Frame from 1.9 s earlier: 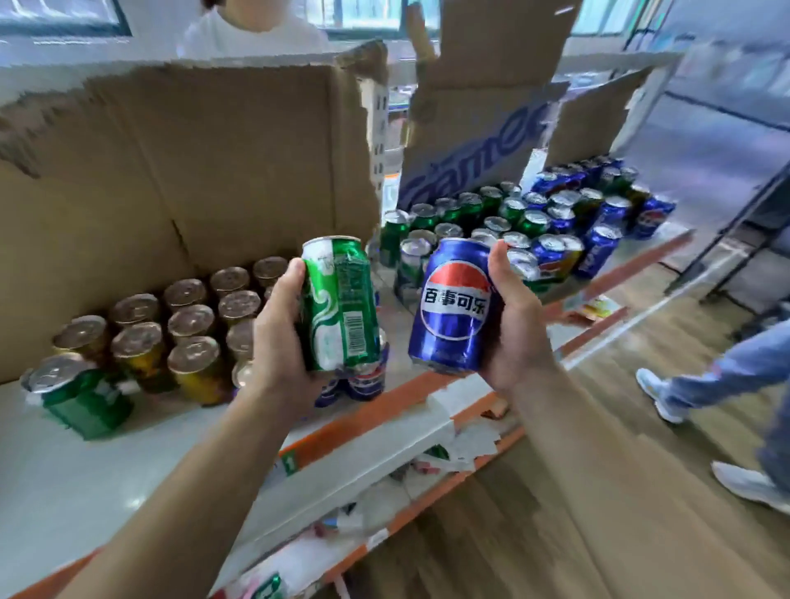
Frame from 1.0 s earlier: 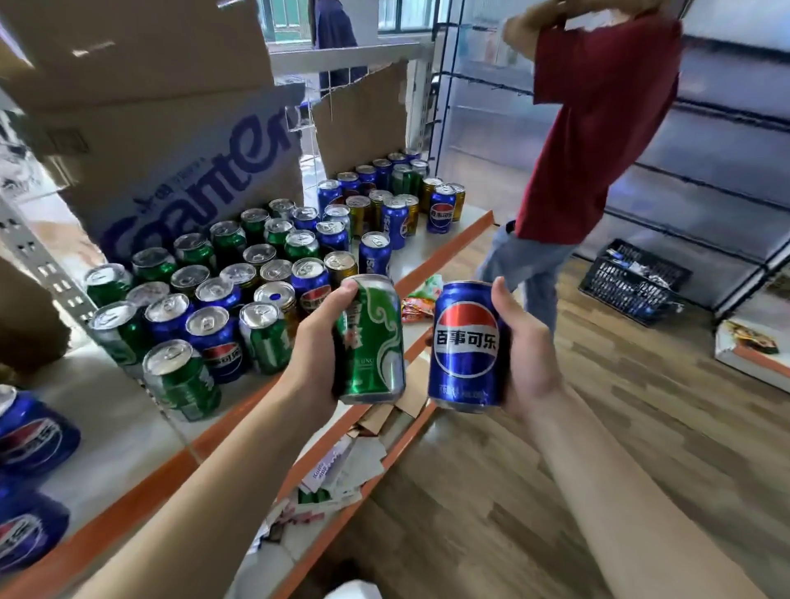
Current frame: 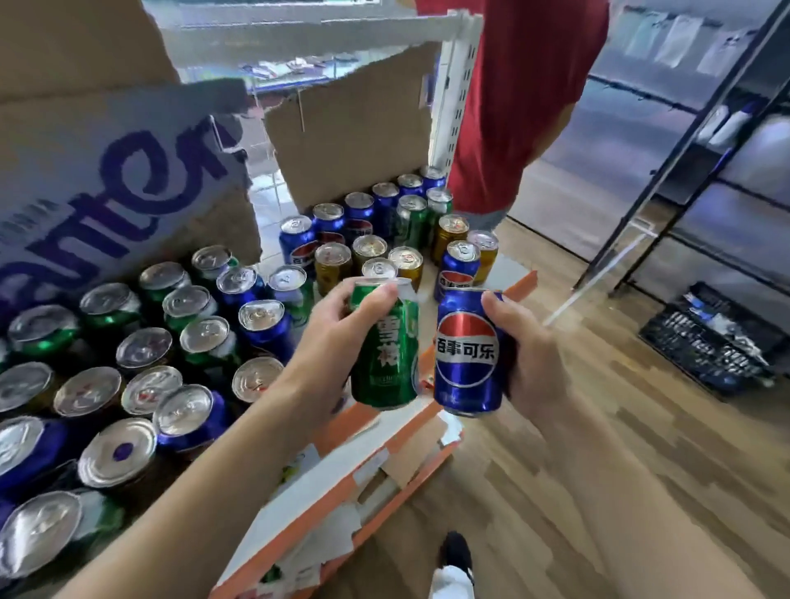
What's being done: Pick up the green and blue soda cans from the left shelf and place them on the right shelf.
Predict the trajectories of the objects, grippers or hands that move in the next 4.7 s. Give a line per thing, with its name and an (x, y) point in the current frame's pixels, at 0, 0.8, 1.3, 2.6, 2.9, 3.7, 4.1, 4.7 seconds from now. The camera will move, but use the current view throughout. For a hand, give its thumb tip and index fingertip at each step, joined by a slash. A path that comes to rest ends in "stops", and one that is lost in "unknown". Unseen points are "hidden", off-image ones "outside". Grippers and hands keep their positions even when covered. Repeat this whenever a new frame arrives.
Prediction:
green Sprite can: (384, 343) (409, 291) (380, 280) (273, 370) (164, 464) (134, 487) (183, 471) (182, 480)
blue Pepsi can: (469, 351) (468, 255) (430, 210) (431, 239) stops
left hand: (398, 288)/(397, 290) (425, 253)/(391, 243) (396, 243)/(357, 235) (281, 332)/(217, 342) (159, 434)/(71, 457) (163, 474)/(94, 447) (202, 479)/(135, 443) (231, 417)/(154, 375)
right hand: (478, 300)/(450, 307) (471, 225)/(454, 210) (420, 195)/(430, 170) (356, 296)/(332, 248) (293, 347)/(256, 290) (200, 437)/(163, 389) (214, 433)/(181, 391) (266, 393)/(274, 345)

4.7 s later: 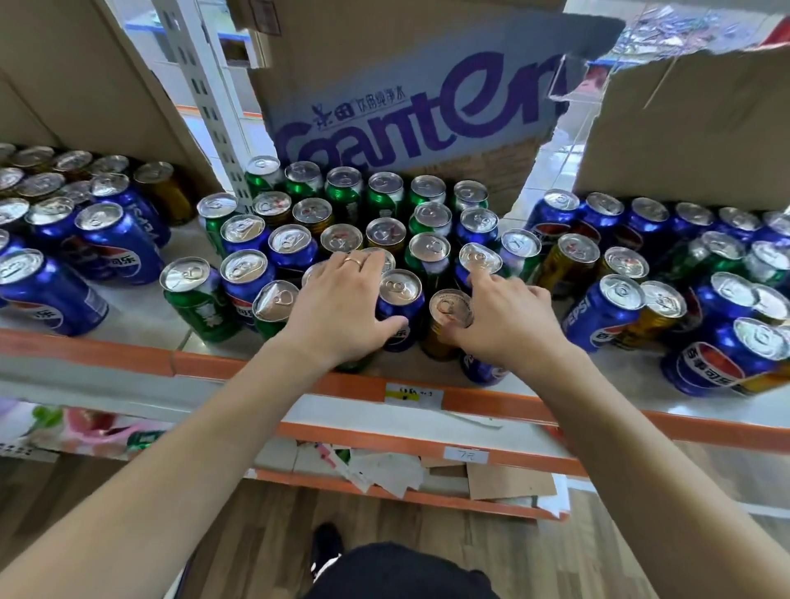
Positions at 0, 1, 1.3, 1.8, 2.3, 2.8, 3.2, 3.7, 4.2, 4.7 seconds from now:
blue Pepsi can: (399, 309) (409, 253) (493, 295) (653, 337) (673, 342) (640, 352) (637, 335) stops
gold Red Bull can: (446, 324) (522, 267) (622, 323) outside outside outside (783, 393) (430, 344) outside outside
left hand: (407, 320)/(383, 253) (406, 185)/(413, 220) (501, 215)/(515, 249) (723, 301)/(702, 291) (742, 345)/(726, 310) (701, 356)/(684, 320) (653, 358)/(638, 315) (305, 356)/(292, 300) outside outside
right hand: (441, 324)/(472, 292) (569, 226)/(537, 214) (697, 274)/(627, 254) outside outside outside outside/(773, 346) (390, 357)/(429, 288) outside outside

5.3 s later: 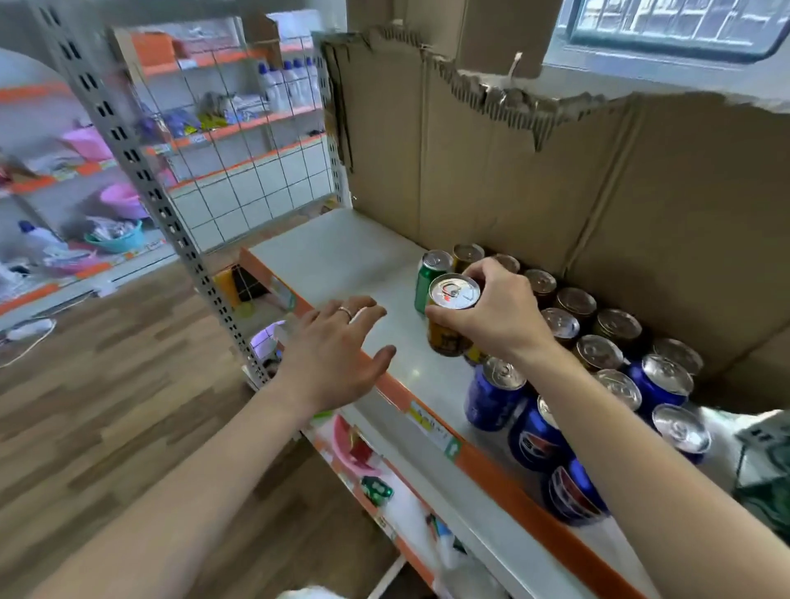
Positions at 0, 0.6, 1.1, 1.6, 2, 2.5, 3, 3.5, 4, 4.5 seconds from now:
gold Red Bull can: (452, 315) (446, 319) (444, 328) (444, 329) (444, 329) (444, 329) (444, 329) hidden hidden hidden
green Sprite can: (431, 279) (431, 279) (431, 279) (433, 281) (416, 257) (459, 311) (559, 510) outside outside hidden
blue Pepsi can: (496, 394) (496, 394) (496, 394) (496, 394) (489, 377) (527, 405) outside hidden hidden hidden
left hand: (390, 346)/(380, 308) (396, 301)/(403, 275) (409, 289)/(417, 267) (434, 288)/(440, 261) (410, 235)/(425, 234) (460, 257)/(494, 294) (592, 462)/(631, 543) unknown
right hand: (427, 310)/(461, 280) (414, 299)/(463, 292) (424, 311)/(469, 296) (472, 382)/(523, 361) (466, 370)/(523, 344) (526, 370)/(598, 385) outside unknown

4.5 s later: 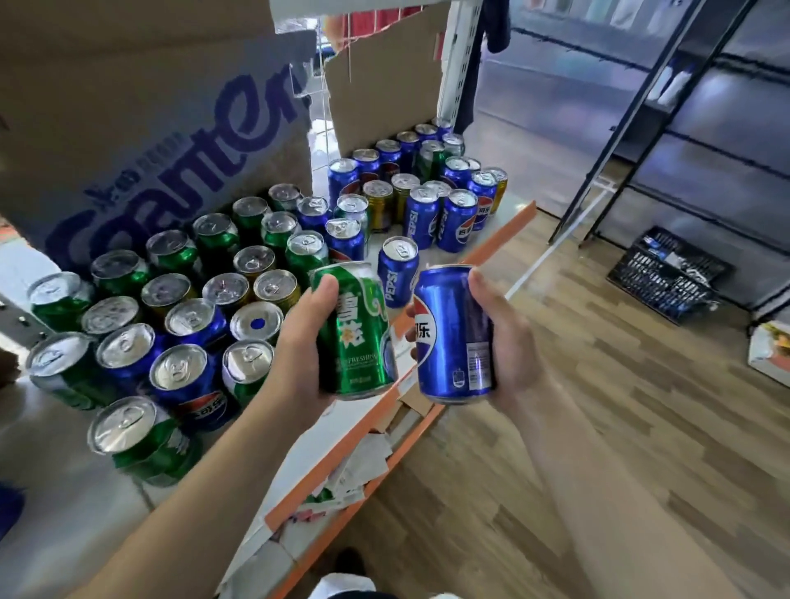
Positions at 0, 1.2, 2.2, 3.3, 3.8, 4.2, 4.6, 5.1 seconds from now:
green Sprite can: (353, 329) (340, 291) (322, 305) stops
blue Pepsi can: (453, 332) (478, 196) (550, 168) (523, 169) (516, 177) stops
left hand: (339, 282)/(362, 294) (375, 281)/(323, 280) (497, 199)/(465, 180) (490, 210)/(463, 203) (490, 211)/(465, 204) (487, 180)/(456, 182) (425, 172)/(397, 169) (466, 165)/(449, 150)
right hand: (466, 274)/(417, 291) (450, 198)/(431, 176) (533, 176)/(537, 151) (518, 171)/(509, 155) (518, 158)/(515, 129) (482, 167)/(471, 149) (476, 178)/(470, 156) (474, 172)/(476, 152)

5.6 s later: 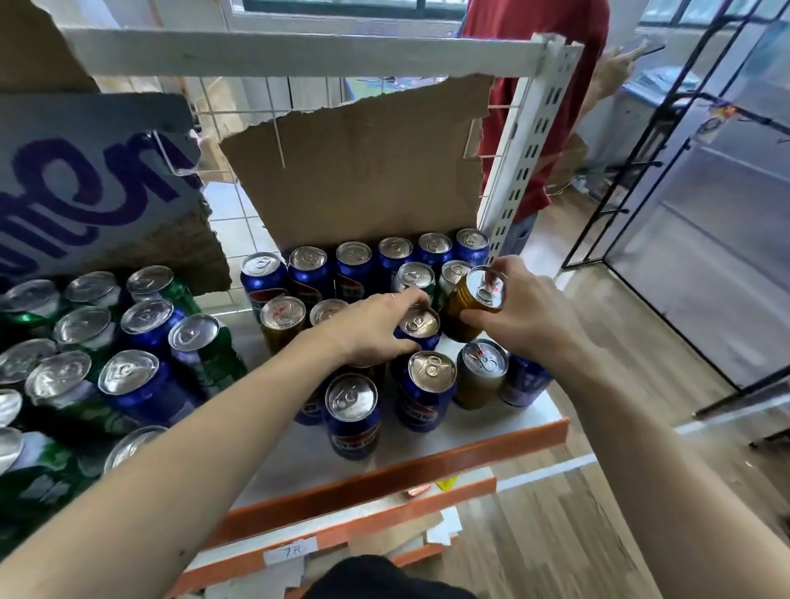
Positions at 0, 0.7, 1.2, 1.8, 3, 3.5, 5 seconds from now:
gold Red Bull can: (473, 304) (507, 288) (511, 273) (263, 465) (98, 575) (97, 514) hidden
green Sprite can: (415, 280) (413, 282) (357, 258) outside outside (47, 491) hidden
left hand: (419, 346)/(426, 301) (430, 286)/(399, 257) (324, 197)/(361, 213) outside outside (48, 482)/(33, 417) unknown
right hand: (462, 310)/(492, 267) (501, 293)/(536, 249) (561, 237)/(514, 226) (246, 396)/(201, 424) (23, 529)/(50, 517) outside/(99, 441) unknown

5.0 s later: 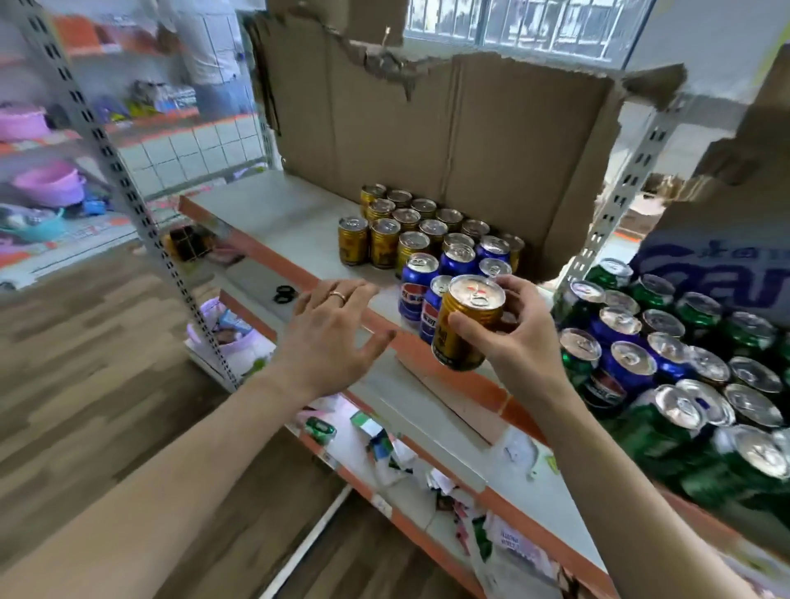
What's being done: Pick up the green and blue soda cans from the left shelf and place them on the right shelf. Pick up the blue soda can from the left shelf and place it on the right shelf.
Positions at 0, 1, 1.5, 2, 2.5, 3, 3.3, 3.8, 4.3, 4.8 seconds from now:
gold Red Bull can: (467, 322) (358, 247) (363, 257) stops
blue Pepsi can: (417, 287) (417, 287) (417, 287) (417, 287) (417, 287) (417, 287) (417, 287) (419, 285) (397, 242) (426, 271)
blue Pepsi can: (436, 309) (436, 309) (436, 309) (436, 309) (436, 309) (436, 309) (436, 309) (442, 305) (457, 295) (489, 393)
left hand: (392, 326)/(375, 283) (317, 258)/(311, 243) (309, 248)/(320, 237) (309, 230)/(328, 219) (351, 244)/(373, 223) (407, 278)/(427, 241) (417, 290)/(435, 249) (413, 296)/(430, 256) (389, 220)/(406, 225) (436, 233)/(443, 267)
right hand: (450, 323)/(487, 276) (341, 249)/(370, 223) (347, 257)/(378, 238) (340, 247)/(375, 224) (420, 289)/(461, 267) (445, 309)/(485, 281) (446, 313)/(483, 284) (422, 312)/(451, 277) (431, 273)/(475, 288) (482, 338)/(516, 376)

